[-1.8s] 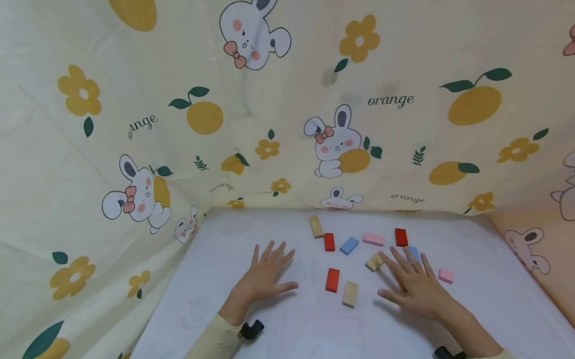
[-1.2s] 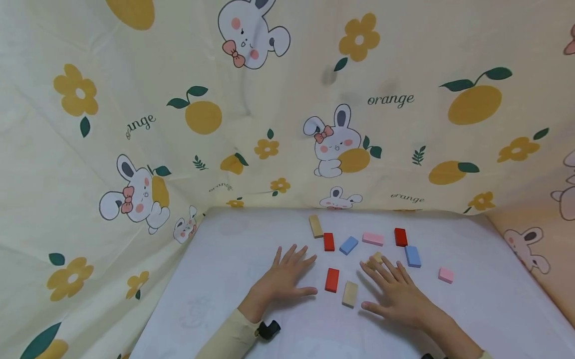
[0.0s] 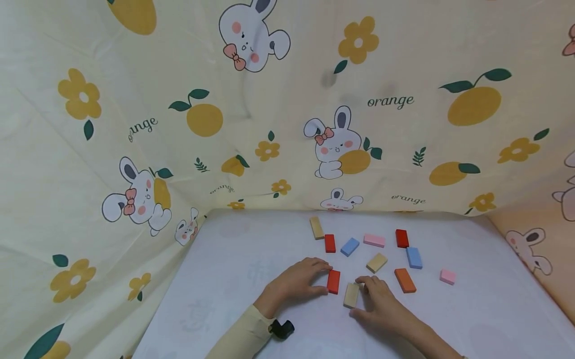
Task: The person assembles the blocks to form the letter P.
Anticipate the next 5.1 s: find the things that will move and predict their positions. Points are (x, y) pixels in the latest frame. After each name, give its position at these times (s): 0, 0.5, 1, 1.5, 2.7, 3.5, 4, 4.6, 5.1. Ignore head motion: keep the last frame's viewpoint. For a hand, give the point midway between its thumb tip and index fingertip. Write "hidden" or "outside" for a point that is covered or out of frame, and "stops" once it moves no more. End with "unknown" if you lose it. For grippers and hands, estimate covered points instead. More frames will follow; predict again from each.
red block: (333, 281) (333, 284) (332, 288) (333, 293) (337, 301) stops
plain wooden block: (351, 295) (351, 295) (350, 305) (345, 321) (340, 329) stops
left hand: (335, 280) (335, 282) (334, 286) (334, 291) (337, 297) (338, 299) (339, 299) (337, 298) (341, 306)
right hand: (356, 298) (359, 299) (358, 308) (353, 324) (349, 333) (348, 334) (348, 334) (353, 318) (375, 278)

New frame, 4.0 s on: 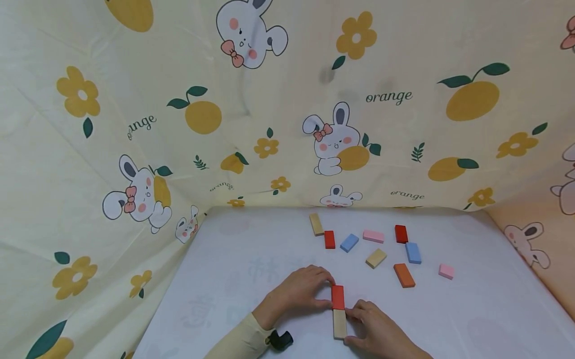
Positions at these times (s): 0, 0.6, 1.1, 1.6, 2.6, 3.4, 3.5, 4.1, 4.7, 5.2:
plain wooden block: (376, 258) (376, 258) (376, 258) (376, 258) (369, 258) (343, 269) (341, 270) (338, 274) stops
left hand: (338, 294) (336, 294) (341, 302) stops
right hand: (348, 329) (353, 313) (375, 273) (384, 264) (377, 261) (351, 270) (349, 271) (345, 274) (345, 275) (345, 270)

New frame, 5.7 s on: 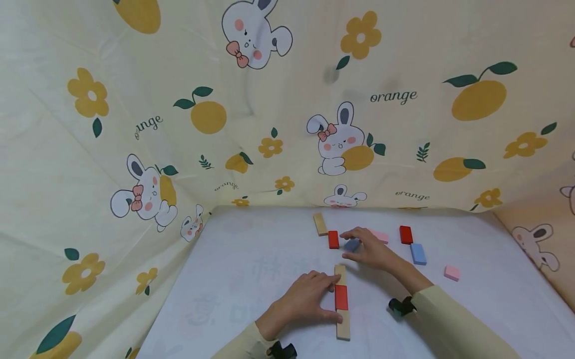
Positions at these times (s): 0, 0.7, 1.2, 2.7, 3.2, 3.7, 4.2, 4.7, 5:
red block: (333, 239) (333, 239) (333, 239) (339, 254) stops
left hand: (347, 297) (347, 298) (347, 298) (347, 298) (347, 298) (348, 296) (346, 285) stops
right hand: (346, 246) (340, 237) (340, 239) (345, 253) (345, 255) (345, 253) (343, 244) (337, 231) (332, 224)

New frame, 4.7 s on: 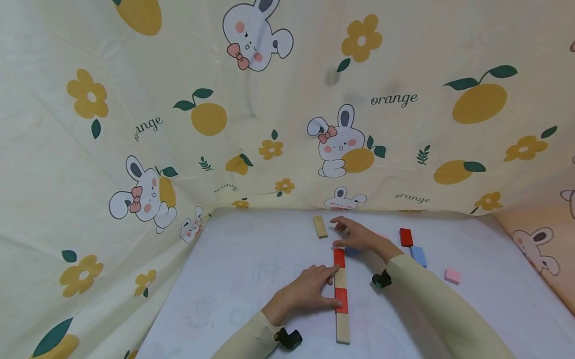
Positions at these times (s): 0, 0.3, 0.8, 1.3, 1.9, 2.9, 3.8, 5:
plain wooden block: (320, 226) (320, 226) (320, 226) (320, 227) (330, 231) (339, 238) stops
right hand: (337, 233) (332, 226) (326, 224) (324, 228) (335, 232) (344, 238) stops

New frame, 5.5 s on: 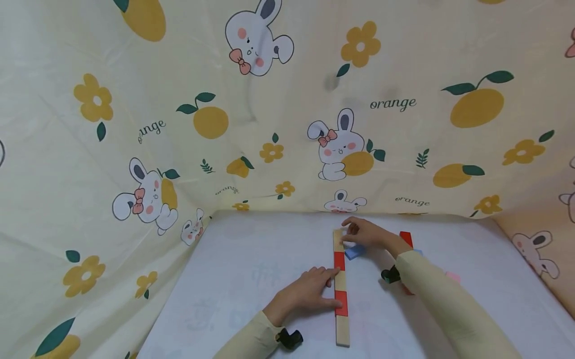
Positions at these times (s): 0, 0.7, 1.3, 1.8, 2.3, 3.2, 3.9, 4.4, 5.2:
blue block: (354, 251) (354, 250) (355, 246) (354, 235) stops
right hand: (346, 234) (360, 249) (362, 245) (362, 233) (360, 231) (359, 230) (368, 223) (382, 234) (385, 244)

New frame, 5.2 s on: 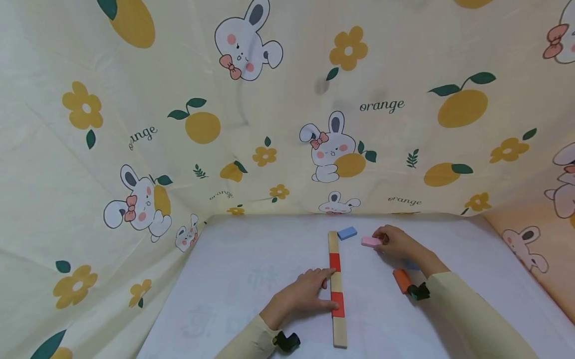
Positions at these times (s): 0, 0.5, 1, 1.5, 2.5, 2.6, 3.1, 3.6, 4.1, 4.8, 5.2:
orange block: (402, 279) (402, 279) (402, 279) (402, 279) (402, 279) (402, 279) (402, 279) (402, 279) (399, 273) (389, 259) (385, 250)
right hand: (379, 244) (378, 237) (375, 234) (374, 234) (374, 233) (375, 233) (383, 242) (395, 267) (404, 279) (395, 262) (390, 253)

